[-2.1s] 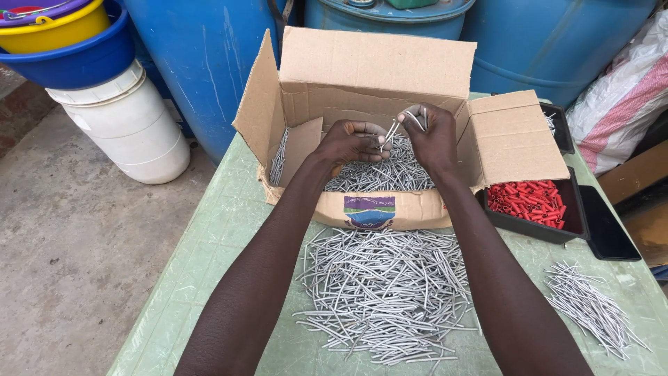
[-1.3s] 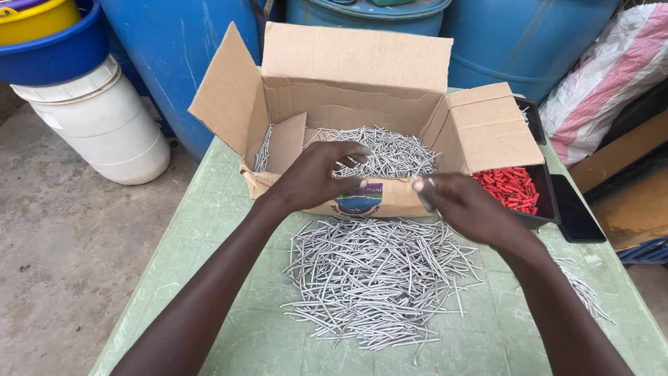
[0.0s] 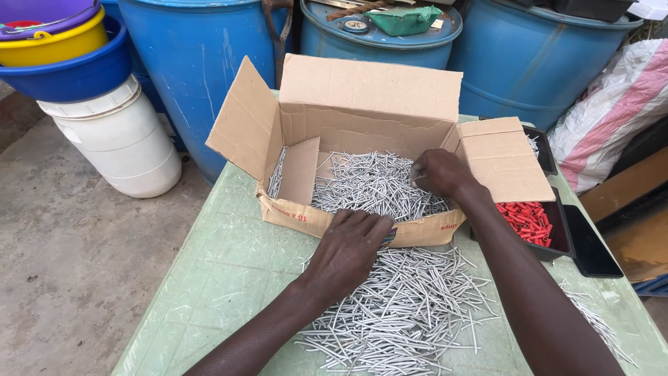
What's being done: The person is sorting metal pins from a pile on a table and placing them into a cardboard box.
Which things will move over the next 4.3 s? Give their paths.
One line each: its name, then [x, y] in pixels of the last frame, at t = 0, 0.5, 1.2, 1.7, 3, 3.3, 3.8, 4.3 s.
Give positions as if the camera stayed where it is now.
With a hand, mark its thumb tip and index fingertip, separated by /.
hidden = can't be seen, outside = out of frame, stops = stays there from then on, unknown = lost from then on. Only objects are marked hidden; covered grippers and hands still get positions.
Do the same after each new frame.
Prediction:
bunch of metal pins: hidden hidden [394, 180] [412, 166] [422, 157] [400, 164] [402, 154] [432, 148]
left hand: [374, 240]/[394, 224] [379, 179]/[386, 177] [382, 184]/[389, 181] [383, 167]/[391, 161] [363, 176]/[375, 171] [372, 164]/[381, 164] [385, 155]/[391, 136] [384, 172]/[387, 171]
right hand: [415, 184]/[410, 172] [396, 166]/[396, 169] [389, 194]/[391, 189] [410, 150]/[403, 153] [419, 135]/[408, 147] [383, 164]/[381, 161] [395, 154]/[391, 159] [427, 141]/[410, 153]

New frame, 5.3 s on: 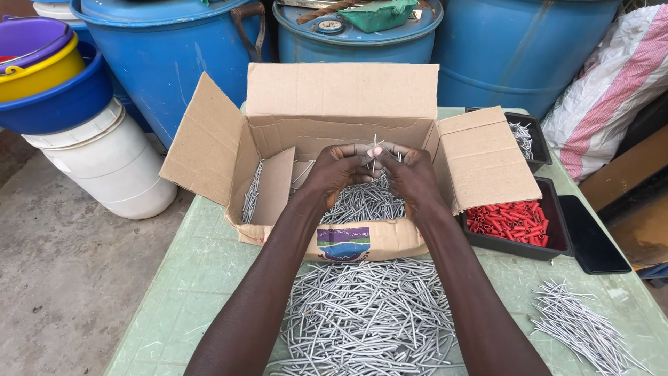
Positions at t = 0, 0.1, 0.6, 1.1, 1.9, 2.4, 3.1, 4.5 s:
bunch of metal pins: [376, 154] [376, 154] [414, 160] [408, 165] [391, 157] [411, 163] [393, 157] [383, 170]
left hand: [375, 155]/[379, 154] [375, 154]/[379, 154] [361, 180]/[359, 177] [357, 166]/[363, 161] [374, 158]/[381, 154] [342, 186]/[350, 183] [381, 166]/[384, 157] [381, 150]/[381, 134]
right hand: [376, 152]/[374, 151] [379, 154]/[377, 152] [415, 144]/[407, 146] [415, 143]/[409, 157] [390, 143]/[379, 147] [413, 140]/[402, 150] [383, 142]/[374, 148] [376, 157]/[371, 162]

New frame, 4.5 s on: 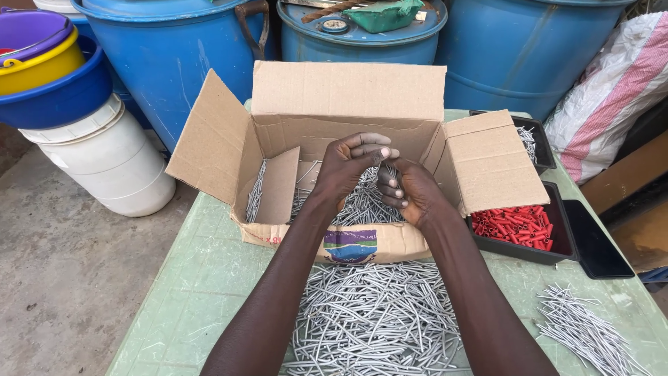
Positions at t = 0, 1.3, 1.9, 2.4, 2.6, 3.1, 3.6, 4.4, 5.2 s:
bunch of metal pins: [390, 172] [400, 171] [389, 169] [406, 167] [405, 167] [404, 165] [426, 165] [410, 163] [408, 168]
left hand: [390, 153]/[390, 136] [354, 204]/[360, 198] [373, 154]/[379, 143] [359, 193]/[365, 187] [353, 187]/[358, 184] [361, 150]/[369, 151] [372, 164]/[378, 157] [375, 137]/[381, 138] [355, 159]/[345, 153]
right hand: [384, 159]/[379, 164] [393, 155]/[378, 153] [385, 150]/[375, 162] [401, 147]/[388, 155] [401, 150]/[391, 155] [399, 145]/[385, 148] [434, 144]/[412, 152] [409, 147]/[391, 154] [410, 142]/[398, 153]

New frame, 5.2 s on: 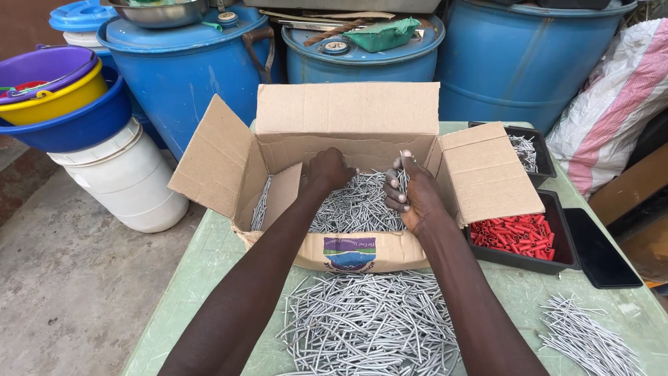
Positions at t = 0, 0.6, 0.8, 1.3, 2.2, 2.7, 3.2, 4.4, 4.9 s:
bunch of metal pins: [403, 178] [408, 179] [398, 177] [460, 174] [627, 329] hidden hidden hidden hidden
bunch of metal pins: hidden hidden hidden hidden hidden hidden hidden [409, 159] [406, 173]
left hand: [354, 171]/[345, 165] [365, 151]/[367, 152] [388, 157]/[397, 158] [408, 144]/[424, 143] [510, 259]/[538, 250] [325, 178]/[334, 167] [325, 176]/[332, 163] [327, 149]/[332, 151] [339, 160]/[338, 160]
right hand: [404, 153]/[392, 164] [409, 156]/[395, 168] [403, 157]/[383, 167] [461, 146]/[457, 172] [644, 321]/[602, 291] [500, 265]/[497, 229] [373, 206]/[367, 198] [401, 172]/[402, 167] [402, 184]/[402, 177]

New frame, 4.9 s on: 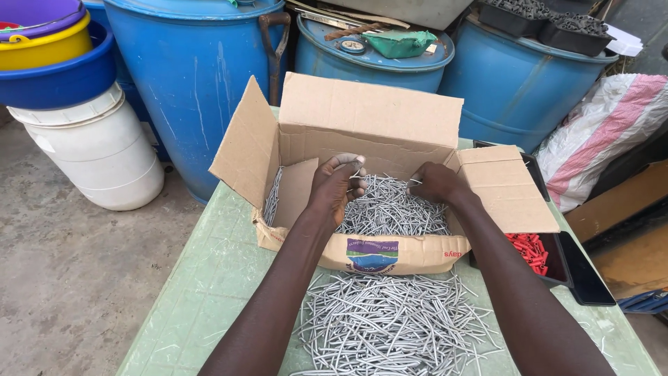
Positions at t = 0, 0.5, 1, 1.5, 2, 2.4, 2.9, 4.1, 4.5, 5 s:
bunch of metal pins: [415, 182] [414, 180] [391, 179] [382, 182] [375, 188] [379, 193] [375, 188] [395, 196] stops
left hand: [363, 161]/[359, 161] [368, 167]/[368, 165] [383, 180]/[383, 172] [380, 176]/[380, 170] [373, 171]/[374, 169] [374, 166]/[370, 164] [375, 162]/[376, 158] [379, 165]/[381, 161] [384, 169]/[384, 164] [394, 182]/[397, 175]
right hand: [412, 192]/[410, 185] [411, 195]/[410, 186] [384, 190]/[387, 196] [382, 183]/[374, 191] [376, 186]/[365, 195] [374, 173]/[362, 191] [369, 176]/[361, 183] [389, 189]/[383, 201] [396, 175]/[382, 173] [398, 170]/[381, 179]

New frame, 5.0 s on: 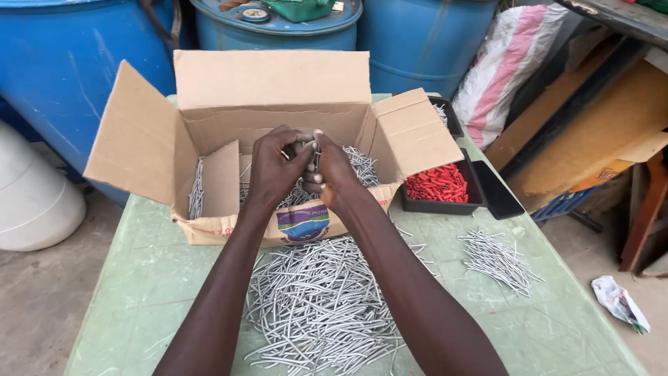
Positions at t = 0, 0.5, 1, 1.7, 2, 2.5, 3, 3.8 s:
bunch of metal pins: [317, 157] [427, 162] [502, 241] hidden hidden hidden hidden hidden
few metal pins: hidden hidden hidden hidden hidden hidden [337, 154] [310, 143]
left hand: [311, 147]/[312, 138] [299, 134]/[314, 133] [299, 148]/[310, 141] [298, 151]/[305, 142] [301, 155]/[310, 144] [304, 159]/[313, 147] [310, 159]/[313, 148] [303, 152]/[305, 170]
right hand: [317, 134]/[301, 147] [418, 166]/[412, 190] [509, 248]/[500, 236] [368, 162]/[357, 158] [345, 177]/[340, 170] [340, 183]/[337, 172] [335, 160]/[331, 154] [304, 146]/[304, 149]

